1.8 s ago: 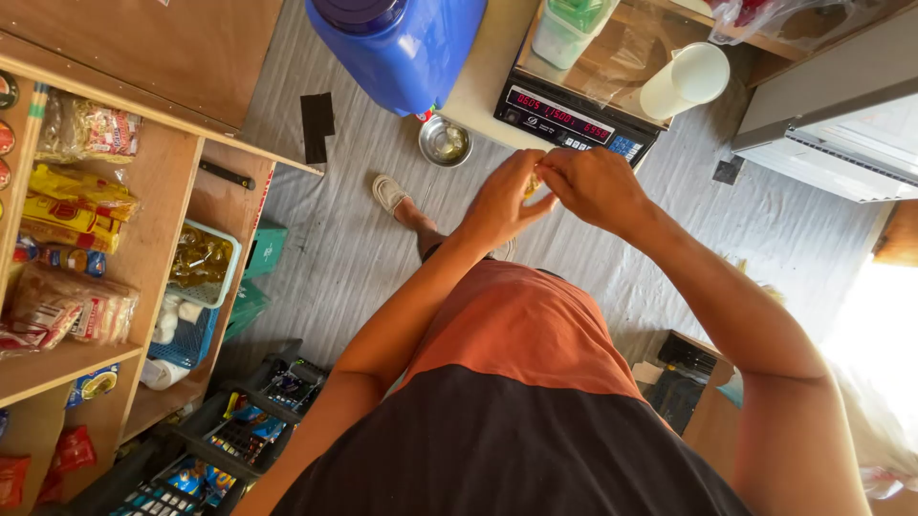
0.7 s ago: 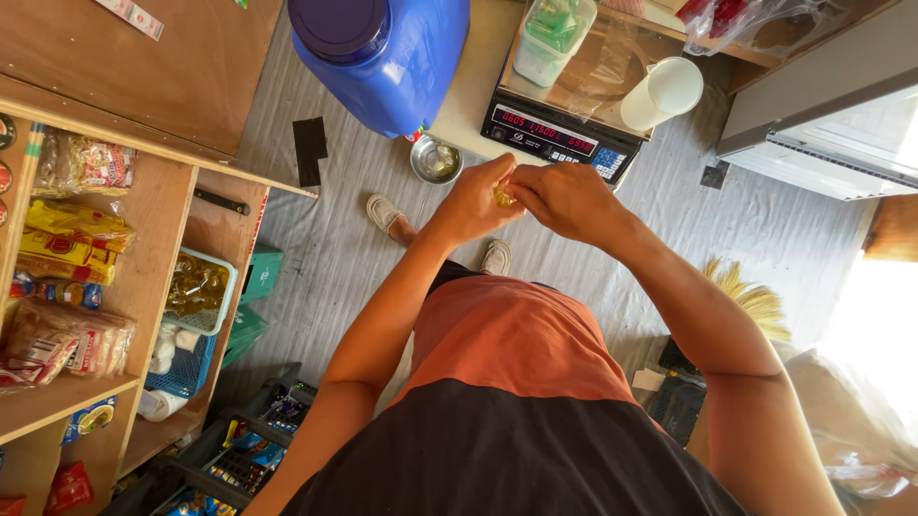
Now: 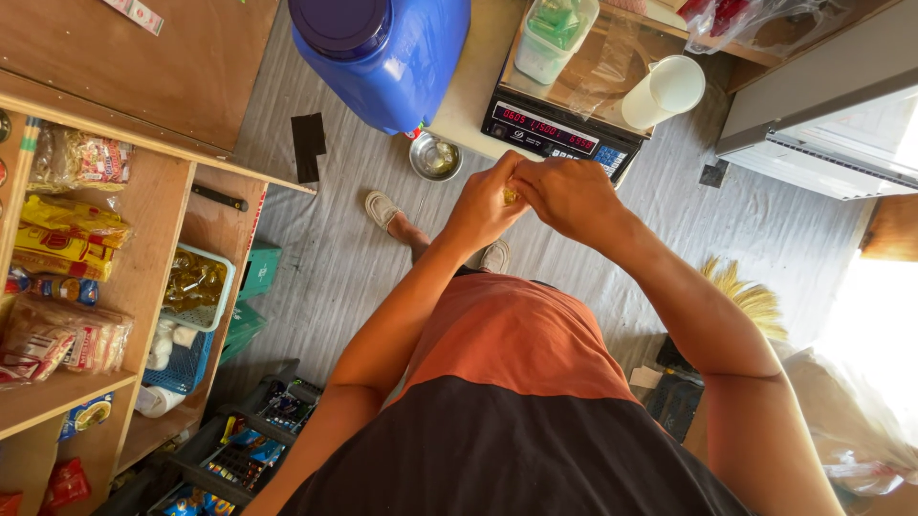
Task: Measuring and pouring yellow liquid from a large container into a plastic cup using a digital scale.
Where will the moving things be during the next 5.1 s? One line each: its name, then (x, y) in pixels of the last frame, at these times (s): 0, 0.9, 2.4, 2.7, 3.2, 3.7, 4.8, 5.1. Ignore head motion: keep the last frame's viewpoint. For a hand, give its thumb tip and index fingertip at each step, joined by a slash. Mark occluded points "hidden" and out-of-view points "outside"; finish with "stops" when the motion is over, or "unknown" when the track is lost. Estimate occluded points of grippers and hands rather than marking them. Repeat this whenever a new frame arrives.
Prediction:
small plastic pouch of yellow oil: (509, 195) (495, 177) (494, 190) (494, 213) (493, 202) (490, 214) (491, 199) (498, 199)
left hand: (535, 199)/(526, 172) (511, 186)/(518, 161) (524, 205)/(513, 167) (508, 215)/(530, 189) (520, 215)/(499, 186) (508, 213)/(523, 181) (516, 205)/(507, 183) (505, 207)/(514, 192)
right hand: (513, 184)/(527, 184) (504, 159)/(521, 158) (507, 180)/(505, 181) (509, 178)/(522, 194) (501, 189)/(494, 191) (510, 179)/(524, 189) (506, 189)/(519, 199) (502, 180)/(523, 196)

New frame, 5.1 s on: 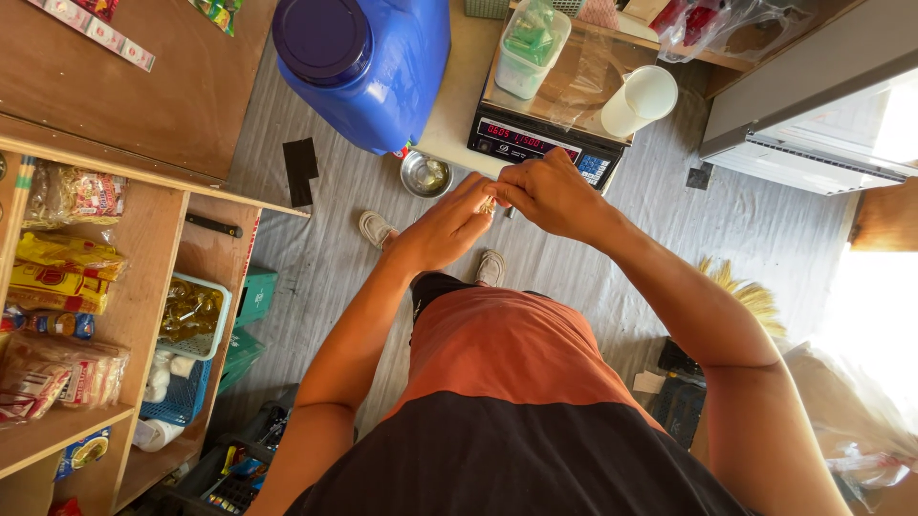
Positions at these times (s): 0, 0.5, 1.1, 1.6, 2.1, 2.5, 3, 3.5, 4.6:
small plastic pouch of yellow oil: (486, 206) (482, 194) (473, 202) (488, 193) (480, 198) (480, 222) (474, 220) (465, 168) (423, 172)
left hand: (494, 214)/(501, 199) (507, 199)/(491, 177) (501, 213)/(494, 197) (488, 201)/(496, 177) (515, 209)/(502, 180) (504, 226)/(505, 198) (482, 192)/(491, 202) (481, 183)/(482, 171) (424, 143)/(434, 134)
right hand: (489, 188)/(511, 202) (490, 188)/(493, 188) (494, 187)/(516, 194) (512, 174)/(507, 195) (499, 177)/(500, 196) (508, 176)/(505, 193) (509, 173)/(505, 184) (503, 172)/(506, 189) (441, 138)/(429, 131)

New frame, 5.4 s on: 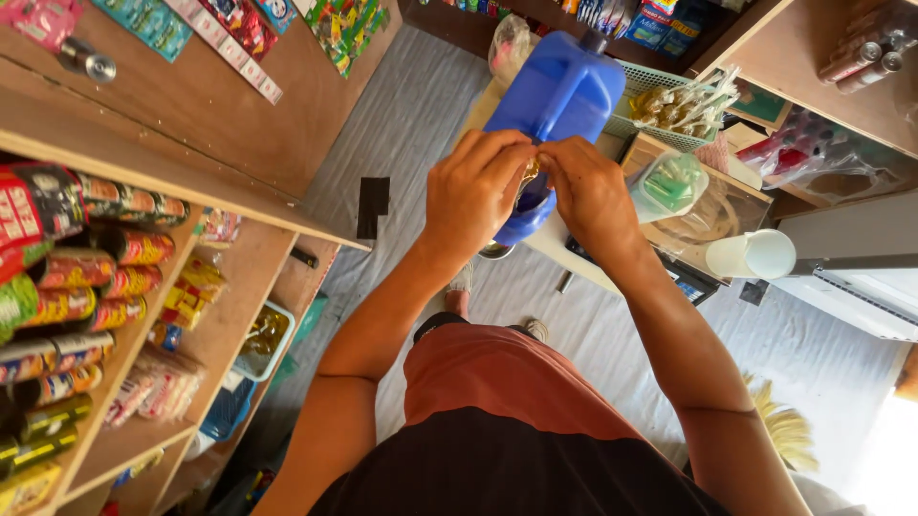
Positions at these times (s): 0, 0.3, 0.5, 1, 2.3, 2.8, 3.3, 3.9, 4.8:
small plastic pouch of yellow oil: (528, 175) (519, 170) (517, 172) (527, 172) (518, 163) (523, 166) (520, 159) (512, 160) (512, 169)

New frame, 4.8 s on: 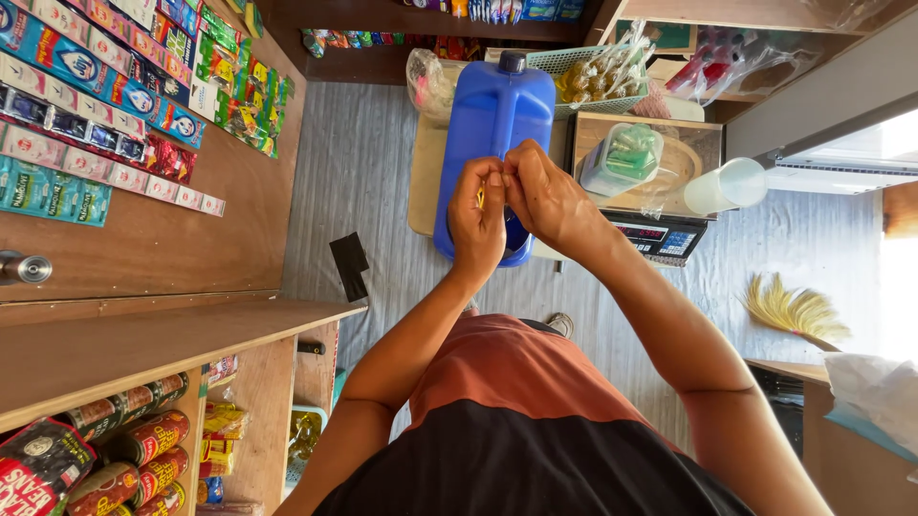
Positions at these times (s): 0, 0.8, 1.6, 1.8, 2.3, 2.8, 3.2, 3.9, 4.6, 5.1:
small plastic pouch of yellow oil: (483, 195) (506, 205) (513, 201) (499, 219) (497, 220) (492, 221) (491, 222) (499, 219) (552, 191) (622, 212)
left hand: (500, 173)/(506, 173) (502, 181)/(509, 189) (506, 191)/(518, 195) (512, 199)/(525, 195) (508, 203)/(519, 200) (514, 205)/(524, 196) (511, 203)/(521, 204) (514, 202)/(526, 200) (572, 216)/(563, 173) (655, 234)/(647, 195)
right hand: (506, 179)/(512, 164) (512, 187)/(519, 176) (521, 186)/(525, 169) (515, 198)/(532, 191) (521, 193)/(533, 228) (523, 191)/(537, 224) (519, 192)/(538, 225) (532, 187)/(540, 223) (598, 183)/(592, 164) (595, 238)/(616, 199)

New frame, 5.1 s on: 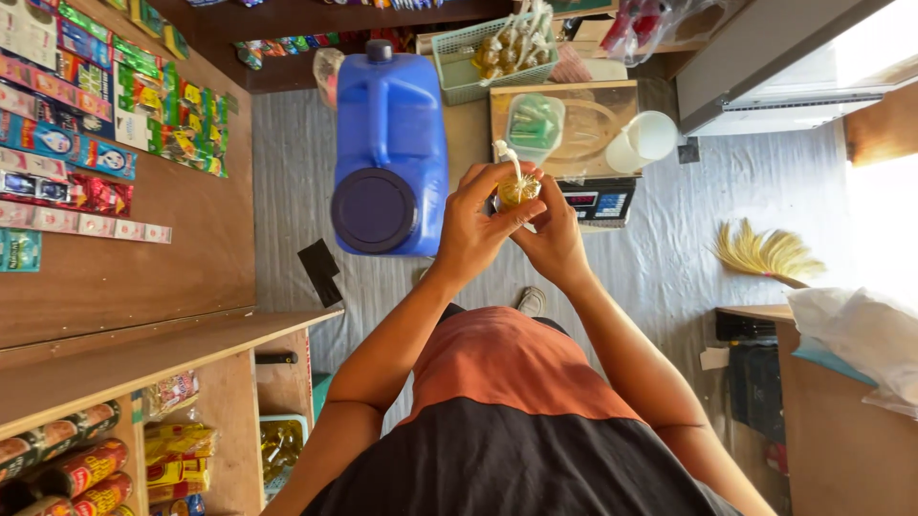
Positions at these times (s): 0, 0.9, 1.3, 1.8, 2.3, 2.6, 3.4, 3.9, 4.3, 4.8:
small plastic pouch of yellow oil: (516, 188) (601, 149) (539, 66) (465, 54) (475, 83) (478, 83) hidden hidden hidden hidden
translucent white plastic cup: (643, 140) (643, 140) (643, 140) (643, 140) (643, 140) (643, 140) (643, 140) (658, 124) (660, 126) (628, 249)
left hand: (541, 205)/(529, 167) (595, 138)/(590, 130) (526, 35)/(524, 32) (454, 38)/(453, 33) (470, 82)/(469, 81) (479, 93)/(473, 90) (620, 119)/(622, 68) (650, 155)/(661, 91) (658, 159)/(661, 93) (631, 276)/(627, 217)
right hand: (503, 216)/(517, 175) (608, 236)/(624, 193) (621, 224)/(629, 190) (594, 170)/(601, 138) (573, 152)/(580, 124) (568, 154)/(571, 135) (663, 175)/(664, 162) (717, 237)/(712, 225) (717, 248)/(706, 237) (649, 258)/(631, 242)

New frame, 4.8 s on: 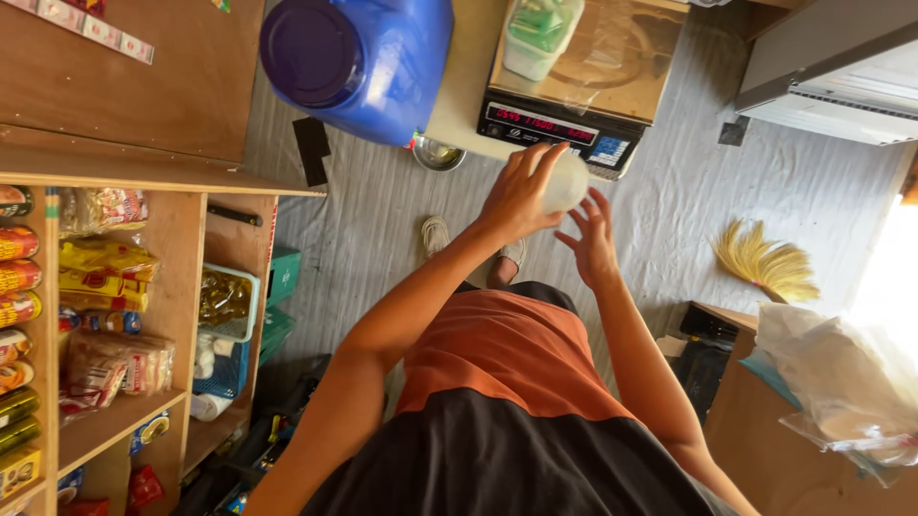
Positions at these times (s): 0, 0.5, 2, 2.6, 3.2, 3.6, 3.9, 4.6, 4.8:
translucent white plastic cup: (564, 183) (422, 196) (387, 138) (383, 147) (390, 140) stops
left hand: (561, 214)/(567, 144) (425, 224)/(400, 161) (369, 117)/(370, 120) (371, 126)/(376, 133) (380, 130)/(377, 129) (372, 128)/(375, 132) (370, 128)/(379, 134) (366, 121)/(368, 127) (369, 119)/(370, 127)
right hand: (592, 204)/(588, 188) (443, 201)/(444, 184) (388, 122)/(391, 119) (377, 129)/(379, 123) (389, 115)/(394, 118) (386, 116)/(391, 118) (390, 119)/(394, 116) (405, 126)/(407, 124) (405, 124)/(407, 124)

